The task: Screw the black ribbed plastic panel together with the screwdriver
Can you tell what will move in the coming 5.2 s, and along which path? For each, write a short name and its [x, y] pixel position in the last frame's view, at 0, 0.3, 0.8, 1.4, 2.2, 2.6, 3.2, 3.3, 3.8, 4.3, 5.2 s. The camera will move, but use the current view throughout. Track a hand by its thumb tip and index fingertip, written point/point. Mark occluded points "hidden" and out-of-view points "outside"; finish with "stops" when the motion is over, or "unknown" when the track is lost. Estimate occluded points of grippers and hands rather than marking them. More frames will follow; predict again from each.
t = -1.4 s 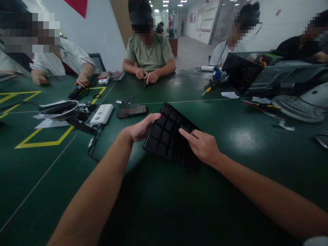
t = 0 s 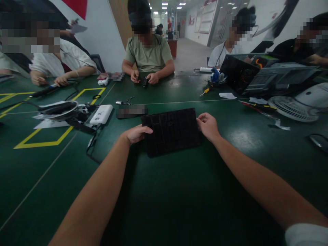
black ribbed plastic panel: [171, 132] [171, 132] [170, 133] [171, 133] [170, 132] [170, 131] [170, 131] [171, 131] [170, 131] [171, 132] [171, 123]
yellow and black screwdriver: [252, 104] [252, 104] [252, 104] [252, 104] [252, 104] [252, 104] [252, 104] [253, 105] [255, 104] [221, 113] [227, 115]
left hand: [153, 133]/[158, 129] [154, 132]/[156, 129] [151, 136]/[158, 130] [151, 137]/[160, 130] [150, 136]/[157, 131] [149, 136]/[153, 132] [149, 136]/[153, 133] [149, 137]/[155, 133] [152, 134]/[157, 131] [164, 120]/[163, 103] [169, 122]/[164, 99]
right hand: [193, 117]/[198, 120] [196, 117]/[198, 118] [175, 125]/[175, 122] [171, 126]/[171, 123] [219, 117]/[221, 115] [253, 112]/[257, 107] [252, 109]/[266, 104] [252, 111]/[260, 109] [252, 110]/[253, 107] [220, 120]/[220, 118] [218, 121]/[222, 119]

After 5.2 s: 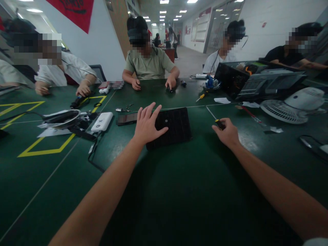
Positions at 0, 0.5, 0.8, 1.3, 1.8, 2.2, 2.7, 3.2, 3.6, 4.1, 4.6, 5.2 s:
yellow and black screwdriver: [217, 120] [196, 115] [184, 115] [180, 118] stops
left hand: [166, 128]/[161, 106] [157, 129]/[151, 120] [158, 130]/[153, 124] stops
right hand: [213, 125]/[217, 123] [203, 118]/[202, 115] [196, 116]/[195, 114] [192, 119]/[188, 118] [191, 119]/[188, 118] [190, 120]/[188, 118] [189, 123]/[189, 120] [192, 124]/[191, 123] [191, 122]/[191, 122] stops

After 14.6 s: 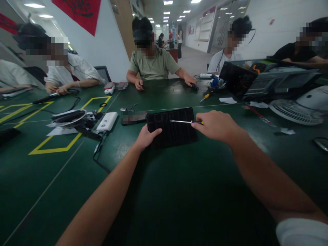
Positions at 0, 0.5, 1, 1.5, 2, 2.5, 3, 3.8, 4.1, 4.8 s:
right hand: [194, 123]/[197, 124] [193, 118]/[198, 118] [196, 120]/[201, 118] [196, 119]/[202, 119] [195, 117]/[202, 123] [198, 123]/[201, 120] stops

